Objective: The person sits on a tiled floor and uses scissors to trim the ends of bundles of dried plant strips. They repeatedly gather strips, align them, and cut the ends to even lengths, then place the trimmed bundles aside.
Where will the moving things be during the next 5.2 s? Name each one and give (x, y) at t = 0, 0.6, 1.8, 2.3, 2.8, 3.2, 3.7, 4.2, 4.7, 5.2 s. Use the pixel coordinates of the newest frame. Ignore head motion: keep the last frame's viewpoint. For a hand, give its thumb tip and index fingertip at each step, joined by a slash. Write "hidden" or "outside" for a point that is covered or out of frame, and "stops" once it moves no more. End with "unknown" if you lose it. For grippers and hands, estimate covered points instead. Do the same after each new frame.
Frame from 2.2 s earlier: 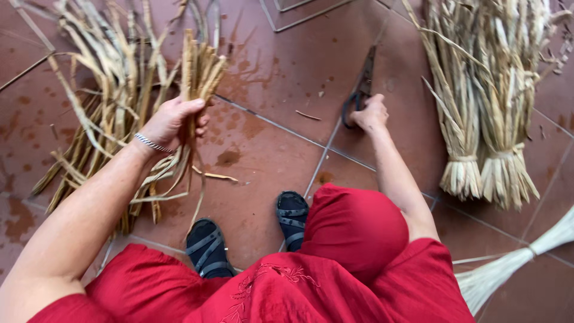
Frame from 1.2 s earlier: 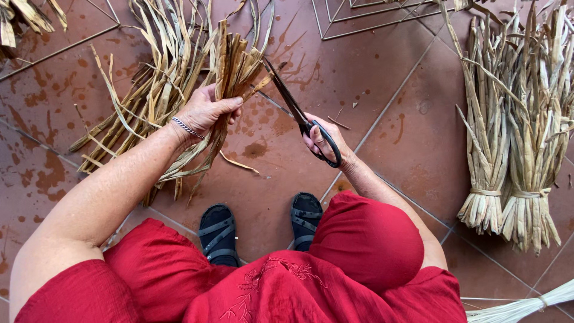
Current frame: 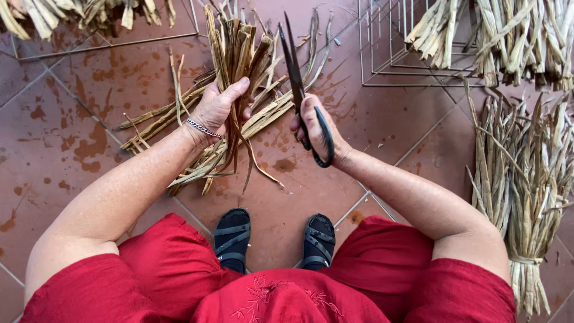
black-handled metal scissors: (300, 97) (268, 106) (263, 113) (264, 112) (274, 109) (259, 116) (264, 113) (264, 114) (260, 116) (260, 118)
bunch of dried plant strips: (233, 99) (221, 103) (220, 105) (217, 110) (214, 111) (212, 110) (216, 112) stops
left hand: (245, 81)/(247, 81) (234, 88)/(238, 89) (239, 101)/(234, 95) (236, 102)/(235, 105) (233, 96)/(232, 101) (229, 97)/(227, 97) (237, 109)/(236, 107) (239, 113)/(237, 112) (234, 106)/(232, 106) (237, 108)/(236, 108)
right hand: (308, 101)/(294, 104) (269, 109)/(256, 108) (262, 119)/(254, 122) (270, 119)/(251, 118) (279, 113)/(261, 109) (266, 120)/(247, 110) (270, 120)/(253, 112) (266, 123)/(254, 120) (269, 122)/(247, 115) (264, 125)/(252, 127)

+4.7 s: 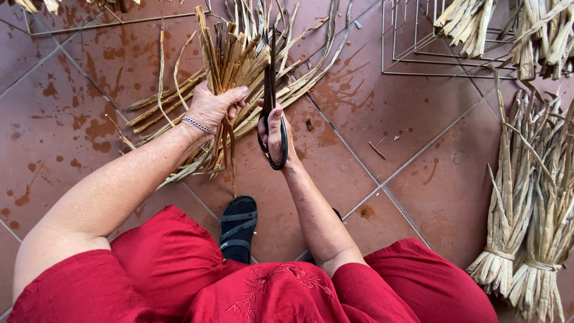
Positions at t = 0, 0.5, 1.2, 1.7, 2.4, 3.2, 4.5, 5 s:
bunch of dried plant strips: (224, 94) (227, 97) (231, 91) (233, 96) (239, 92) (222, 93) (223, 101) (221, 101)
left hand: (244, 90)/(242, 90) (247, 91)/(245, 92) (240, 78)/(240, 67) (244, 95)/(238, 81) (254, 95)/(248, 82) (241, 80)/(233, 63) (239, 86)/(237, 79) (238, 83)/(237, 80)
right hand: (279, 108)/(257, 99) (274, 111)/(262, 113) (268, 111)/(254, 104) (268, 109)/(271, 95) (276, 109)/(266, 109) (265, 113)/(261, 104) (262, 116)/(265, 96) (261, 120)/(264, 110)

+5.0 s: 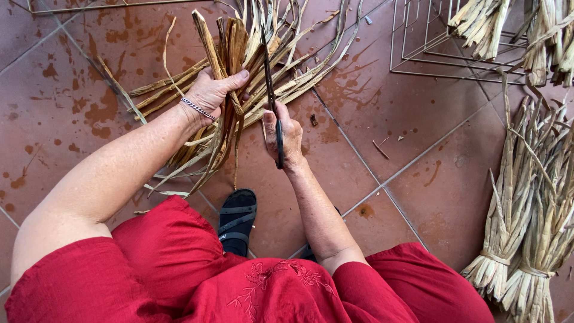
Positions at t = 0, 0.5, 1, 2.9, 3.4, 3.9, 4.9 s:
black-handled metal scissors: (272, 99) (306, 85) (304, 88) (353, 134) stops
bunch of dried plant strips: (226, 90) (228, 94) (238, 95) hidden (175, 25) (256, 66) (278, 83)
left hand: (244, 73)/(243, 70) (250, 89)/(248, 77) (255, 105)/(255, 93) unknown
right hand: (266, 111)/(269, 102) (296, 90)/(304, 77) (288, 107)/(306, 75) (331, 103)/(350, 78) (213, 91)/(216, 35) (257, 61)/(263, 62) (297, 62)/(302, 60)

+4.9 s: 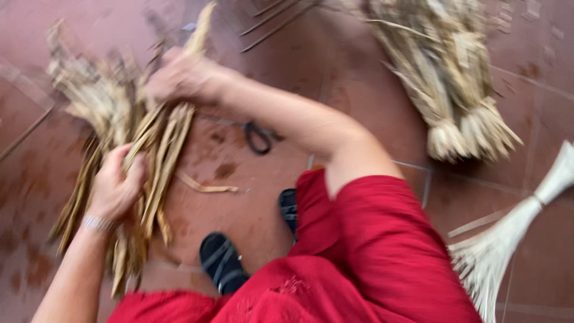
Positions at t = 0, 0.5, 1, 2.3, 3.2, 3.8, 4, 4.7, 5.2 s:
black-handled metal scissors: (251, 131) (251, 131) (253, 104) (245, 90) (251, 95) (240, 99) (249, 93) (212, 123) (239, 106)
bunch of dried plant strips: (148, 130) (74, 160) (79, 164) (113, 162) (123, 165) (127, 172) (124, 172) (125, 167) outside
left hand: (147, 158)/(145, 147) (120, 149)/(144, 158) (104, 151)/(140, 162) (117, 174)/(151, 185) (119, 185)/(151, 196) (128, 186)/(156, 197) (130, 182)/(155, 193) (149, 178)/(150, 172) (48, 191)/(40, 185)
right hand: (139, 106)/(140, 101) (227, 61)/(224, 40) (264, 128)/(264, 103) (251, 95)/(240, 99) (256, 94)/(245, 105) (248, 106)/(240, 108) (254, 105)/(246, 101) (228, 148)/(221, 115) (246, 115)/(244, 104)

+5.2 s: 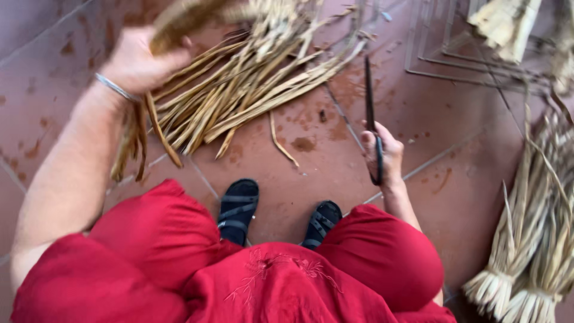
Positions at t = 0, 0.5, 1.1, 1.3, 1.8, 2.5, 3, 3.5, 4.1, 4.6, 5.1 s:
black-handled metal scissors: (371, 126) (385, 106) (369, 111) (384, 120) (377, 146) (336, 102) (315, 113) (327, 118) (309, 110) (296, 102) (325, 99)
bunch of dried plant strips: (161, 54) outside (61, 155) stops
bunch of dried plant strips: hidden hidden hidden hidden hidden (232, 84) (237, 94) (231, 91) (195, 75) (195, 86) (197, 87)
left hand: (183, 58)/(180, 47) outside (127, 133)/(85, 118) (171, 103)/(158, 91) (251, 103)/(233, 75) (231, 88)/(225, 78) (230, 97)/(230, 87) (226, 94)/(228, 81) (200, 84)/(207, 86) (183, 114)/(192, 109) (179, 121)/(188, 116)
right hand: (363, 133)/(367, 123) (380, 115)/(385, 105) (370, 129)/(386, 109) (383, 137)/(400, 116) (372, 165)/(391, 146) (333, 115)/(337, 104) (308, 133)/(323, 116) (324, 126)/(319, 126) (324, 117)/(303, 112) (316, 105)/(288, 100) (333, 101)/(311, 98)

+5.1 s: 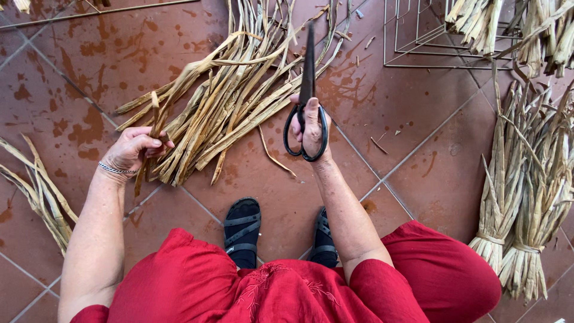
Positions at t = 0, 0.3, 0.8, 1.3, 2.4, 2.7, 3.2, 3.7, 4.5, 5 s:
black-handled metal scissors: (307, 99) (291, 104) (293, 102) (320, 95) (300, 103) (299, 104) (280, 102) (289, 90) (306, 93) (303, 86)
bunch of dried plant strips: (170, 103) (173, 98) (182, 113) (160, 91) (187, 94) (189, 97) (165, 96) (158, 97) (168, 110) (171, 119)
left hand: (157, 142)/(166, 135) (160, 138)/(169, 131) (167, 145)/(178, 142) (177, 105)/(176, 97) (193, 99)/(194, 85) (205, 106)/(203, 94) (172, 87)/(177, 96) (152, 108)/(177, 106) (160, 122)/(185, 125) (157, 138)/(178, 138)
right hand: (315, 100)/(291, 99) (319, 113)/(280, 107) (309, 103)/(279, 104) (338, 98)/(305, 94) (308, 104)/(290, 107) (305, 106)/(288, 109) (293, 110)/(272, 101) (306, 103)/(277, 90) (317, 98)/(290, 93) (326, 89)/(290, 95)

